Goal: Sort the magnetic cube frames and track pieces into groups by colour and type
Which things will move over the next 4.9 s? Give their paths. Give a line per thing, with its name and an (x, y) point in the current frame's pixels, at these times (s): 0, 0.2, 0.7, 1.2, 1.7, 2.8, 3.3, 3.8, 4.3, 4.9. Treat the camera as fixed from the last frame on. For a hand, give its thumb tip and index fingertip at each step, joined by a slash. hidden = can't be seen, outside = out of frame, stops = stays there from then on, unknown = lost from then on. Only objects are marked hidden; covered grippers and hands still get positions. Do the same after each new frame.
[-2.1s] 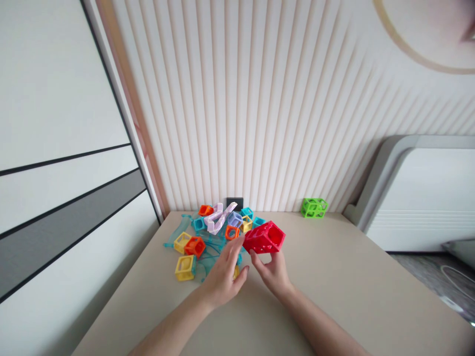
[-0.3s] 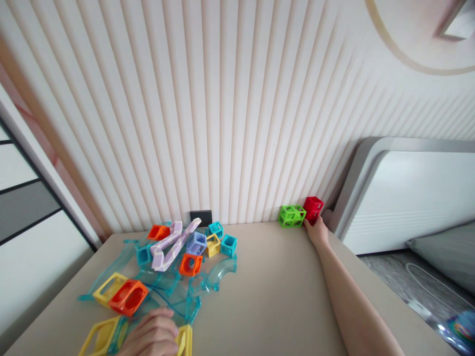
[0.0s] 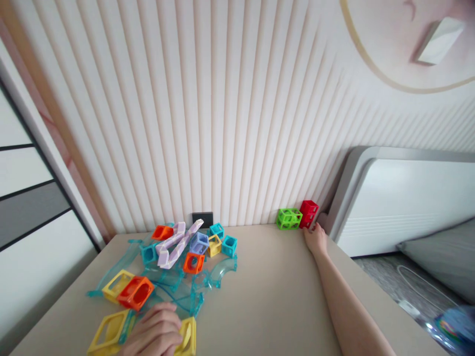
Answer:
yellow magnetic cube frame: (188, 336) (188, 336) (188, 336) (188, 336) (188, 336) (187, 339) (194, 335) (215, 311) (202, 346) (199, 342)
yellow magnetic cube frame: (108, 334) (108, 334) (108, 334) (108, 334) (108, 334) (108, 334) (108, 334) (108, 334) (111, 341) (122, 336)
right hand: (305, 227)/(312, 222) (305, 235)/(306, 230) (272, 246)/(269, 244) (276, 230)/(291, 222) (276, 233)/(287, 219) outside/(186, 320) (198, 344)/(184, 314) (227, 303)/(209, 292) (212, 333)/(193, 322) (208, 329)/(191, 320)

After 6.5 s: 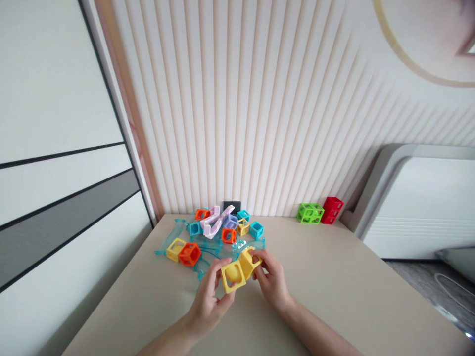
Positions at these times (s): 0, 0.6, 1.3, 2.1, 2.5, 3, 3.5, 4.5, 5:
yellow magnetic cube frame: (233, 276) (232, 276) (232, 280) (238, 277) (242, 285) (243, 284) (241, 284) (244, 284) (250, 287)
left hand: (231, 285)/(228, 263) (230, 285)/(229, 266) (229, 289)/(230, 267) (233, 296)/(241, 265) (238, 306)/(241, 266) (237, 302)/(240, 264) (236, 295)/(236, 264) (231, 290)/(237, 264) (238, 297)/(241, 267)
right hand: (255, 261)/(248, 256) (255, 274)/(247, 263) (244, 290)/(244, 259) (251, 284)/(252, 266) (252, 285)/(252, 269) (256, 280)/(250, 275) (252, 277)/(246, 266) (250, 275)/(247, 273) (247, 277)/(251, 276)

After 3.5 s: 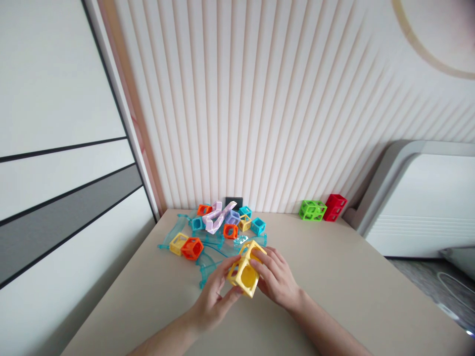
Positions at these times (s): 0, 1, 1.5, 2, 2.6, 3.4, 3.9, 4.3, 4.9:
yellow magnetic cube frame: (254, 257) (249, 256) (252, 258) (252, 253) (251, 255) (251, 255) (252, 253) (250, 253) (241, 258)
left hand: (238, 288)/(238, 259) (233, 284)/(239, 259) (240, 291)/(243, 262) (234, 280)/(239, 257) (232, 279)/(238, 255) (232, 278)/(239, 254) (233, 278)/(240, 255) (232, 278)/(238, 253) (236, 274)/(236, 250)
right hand: (253, 272)/(248, 261) (252, 269)/(249, 267) (249, 272)/(253, 270) (256, 271)/(251, 269) (258, 272)/(247, 269) (257, 271)/(247, 270) (261, 266)/(249, 268) (257, 263)/(247, 269) (251, 275)/(249, 259)

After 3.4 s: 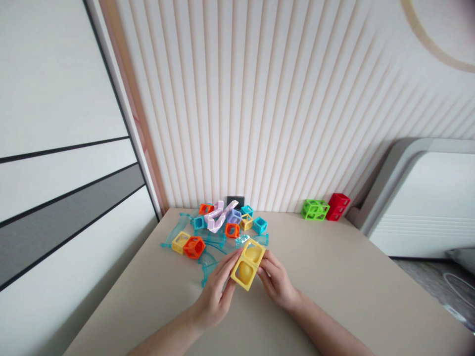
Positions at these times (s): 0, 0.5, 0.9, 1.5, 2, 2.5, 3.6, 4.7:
yellow magnetic cube frame: (253, 254) (254, 252) (252, 252) (243, 257) (244, 257) (244, 260) (251, 265) (252, 268)
yellow magnetic cube frame: (243, 273) (248, 273) (246, 272) (242, 278) (243, 278) (244, 280) (246, 288) (245, 291)
left hand: (234, 276)/(241, 253) (235, 277)/(242, 254) (234, 276)/(240, 252) (238, 273)/(238, 249) (238, 276)/(237, 250) (239, 277)/(239, 252) (244, 282)/(246, 262) (244, 284)/(248, 263)
right hand: (260, 270)/(249, 269) (263, 265)/(251, 267) (259, 262)/(250, 268) (253, 274)/(251, 258) (251, 275)/(245, 257) (250, 278)/(245, 261) (248, 225)/(251, 217) (259, 218)/(255, 217)

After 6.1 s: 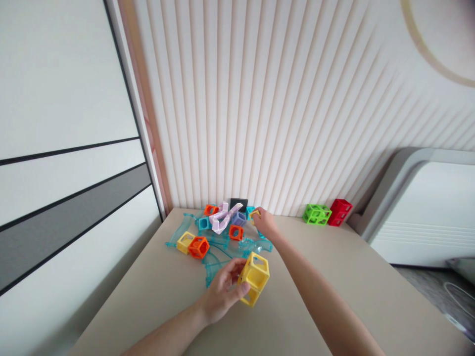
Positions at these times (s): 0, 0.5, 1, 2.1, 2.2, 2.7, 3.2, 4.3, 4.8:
yellow magnetic cube frame: (257, 270) (256, 269) (257, 269) (254, 270) (255, 271) (262, 288) (262, 286) (230, 247) (232, 247)
yellow magnetic cube frame: (250, 293) (250, 292) (250, 294) (248, 295) (249, 295) (246, 302) (247, 304) (226, 269) (227, 268)
yellow magnetic cube frame: (255, 217) (261, 218) (256, 219) (258, 240) (261, 243) (264, 251) (277, 241) (265, 246) (267, 245)
teal magnetic cube frame: hidden (257, 231) (256, 230) (242, 242) (244, 244) (248, 254) (255, 259) (260, 231) (260, 231)
left hand: (250, 284)/(252, 266) (249, 285)/(253, 266) (249, 285)/(252, 266) (244, 287)/(251, 263) (244, 288)/(251, 264) (251, 302)/(253, 277) (250, 301)/(255, 279) (220, 250)/(229, 246) (222, 251)/(228, 248)
right hand: (255, 214)/(251, 214) (262, 218)/(260, 214) (257, 222)/(254, 215) (258, 240)/(260, 230) (260, 242)/(263, 232) (260, 246)/(261, 241) (276, 231)/(272, 229) (260, 238)/(254, 241) (264, 239)/(262, 244)

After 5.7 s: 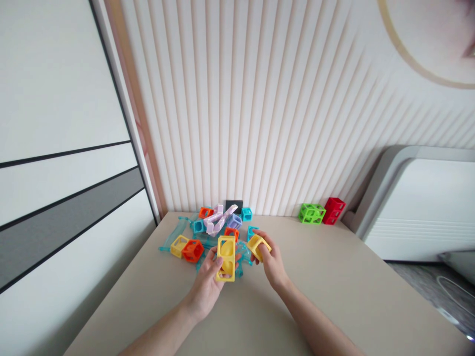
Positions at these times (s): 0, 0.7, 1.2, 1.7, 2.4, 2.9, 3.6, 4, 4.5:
yellow magnetic cube frame: (226, 248) (221, 243) (218, 240) (223, 240) (229, 249) (227, 251) (227, 252) (227, 254) (234, 251)
yellow magnetic cube frame: (226, 270) (221, 265) (218, 261) (221, 260) (226, 271) (223, 274) (224, 275) (224, 275) (230, 269)
yellow magnetic cube frame: (258, 247) (242, 252) (244, 255) (239, 260) (246, 250) (244, 257) (245, 257) (246, 255) (254, 256)
left hand: (222, 256)/(225, 247) (216, 251)/(219, 241) (214, 248)/(217, 238) (217, 253)/(219, 238) (224, 260)/(224, 240) (226, 260)/(230, 245) (227, 263)/(227, 241) (227, 272)/(224, 243) (179, 230)/(177, 223)
right hand: (257, 241)/(252, 233) (247, 253)/(243, 234) (244, 265)/(249, 238) (240, 270)/(238, 249) (247, 257)/(246, 239) (243, 267)/(244, 247) (244, 266)/(245, 245) (244, 269)/(251, 236) (245, 266)/(255, 240)

